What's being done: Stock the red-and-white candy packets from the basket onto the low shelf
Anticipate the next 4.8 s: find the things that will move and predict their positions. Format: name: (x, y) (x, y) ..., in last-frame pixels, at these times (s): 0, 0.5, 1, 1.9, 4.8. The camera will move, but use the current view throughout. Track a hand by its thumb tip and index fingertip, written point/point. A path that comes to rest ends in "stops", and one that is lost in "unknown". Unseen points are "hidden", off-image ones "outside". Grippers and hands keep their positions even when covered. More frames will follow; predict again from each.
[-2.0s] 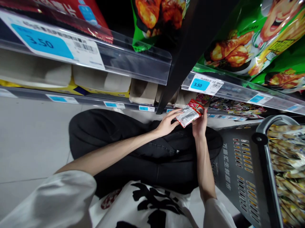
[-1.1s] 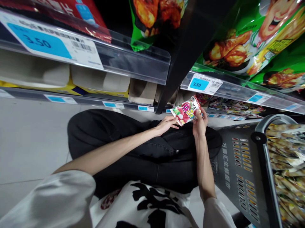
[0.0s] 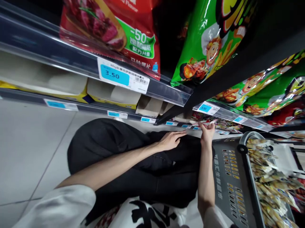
red-and-white candy packet: (208, 123) (201, 117) (201, 119) (196, 119) hidden
left hand: (179, 138)/(188, 133) (179, 142)/(186, 142) (178, 143)/(185, 143) (177, 145)/(184, 144) unknown
right hand: (199, 122)/(207, 122) (194, 116)/(205, 115) (194, 119)/(203, 117) (191, 121)/(197, 116) unknown

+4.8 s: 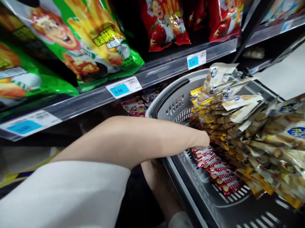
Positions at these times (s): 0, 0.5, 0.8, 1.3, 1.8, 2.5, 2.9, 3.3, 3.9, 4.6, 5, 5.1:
red-and-white candy packet: hidden (206, 152) hidden (101, 151) (102, 140) (108, 134) (112, 132) (117, 131) (117, 130) (112, 134) (110, 133) (109, 134)

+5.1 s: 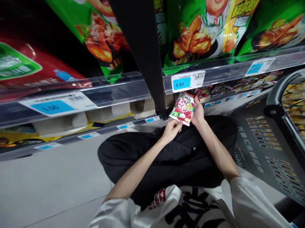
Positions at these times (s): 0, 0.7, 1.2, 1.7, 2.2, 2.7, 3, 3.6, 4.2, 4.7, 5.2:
red-and-white candy packet: (183, 108) (182, 108) (182, 110) (182, 111) (182, 111) (182, 110) (182, 110) (182, 110) (185, 107) (179, 115) (174, 115)
left hand: (184, 121)/(180, 129) (187, 125)/(186, 129) (188, 126)/(181, 135) (189, 127)/(182, 136) (189, 127)/(182, 135) (189, 128)/(182, 135) (189, 127)/(182, 135) (189, 127)/(183, 134) (185, 125)/(174, 111) (182, 124)/(183, 113) (173, 115)/(175, 110)
right hand: (196, 93)/(189, 98) (194, 96)/(189, 99) (191, 95)/(188, 101) (190, 96)/(187, 102) (191, 95)/(187, 102) (192, 95)/(187, 102) (192, 94)/(187, 101) (193, 94)/(187, 100) (194, 95)/(189, 98) (182, 97)/(178, 105) (176, 108)/(175, 107)

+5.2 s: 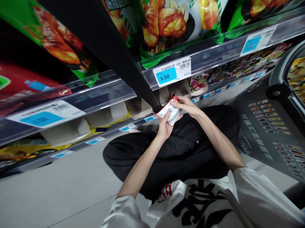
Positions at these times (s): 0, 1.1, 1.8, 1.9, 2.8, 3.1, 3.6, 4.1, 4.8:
red-and-white candy packet: (170, 111) (178, 105) (178, 105) (178, 104) (178, 104) (178, 103) (179, 104) (181, 105) (186, 108)
left hand: (169, 111)/(172, 105) (188, 122)/(189, 120) (187, 122)/(188, 119) (187, 122)/(187, 119) (186, 120)/(188, 122) (186, 120)/(188, 122) (186, 120)/(187, 126) (185, 118)/(189, 122) (184, 121)/(187, 122)
right hand: (171, 103)/(171, 103) (176, 98)/(177, 92) (177, 97)/(179, 91) (177, 96)/(180, 90) (178, 94)/(182, 89) (178, 94)/(182, 90) (181, 90)/(182, 90) (192, 86)/(188, 93) (197, 80)/(193, 95)

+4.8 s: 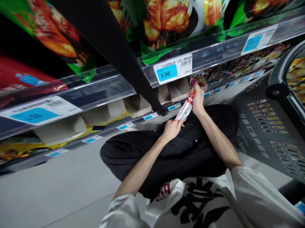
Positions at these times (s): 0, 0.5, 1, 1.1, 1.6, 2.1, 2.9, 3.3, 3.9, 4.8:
red-and-white candy packet: (186, 107) (195, 115) (191, 109) (190, 108) (189, 107) (197, 112) (207, 81) (203, 82) (199, 86) (200, 86)
left hand: (184, 120)/(186, 121) (187, 126)/(187, 112) (187, 124)/(184, 110) (187, 122)/(182, 109) (185, 120)/(182, 108) (183, 121)/(186, 111) (186, 125)/(197, 117) (186, 125)/(198, 118) (186, 126)/(197, 121) (186, 128)/(195, 125)
right hand: (198, 79)/(193, 93) (203, 80)/(197, 94) (195, 85)/(191, 88) (204, 93)/(200, 95) (183, 121)/(191, 109) (184, 119)/(201, 102) (199, 88)/(210, 80) (196, 88)/(207, 79) (197, 91)/(198, 91) (199, 88)/(198, 87)

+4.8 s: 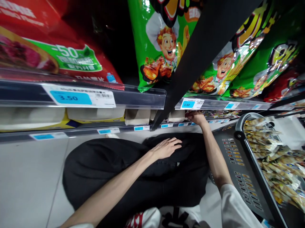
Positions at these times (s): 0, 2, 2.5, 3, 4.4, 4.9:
left hand: (174, 148)/(181, 147) (170, 148)/(171, 143) (172, 147)/(173, 144) (172, 146)/(176, 144) (177, 138)/(177, 129) (177, 137)/(174, 136)

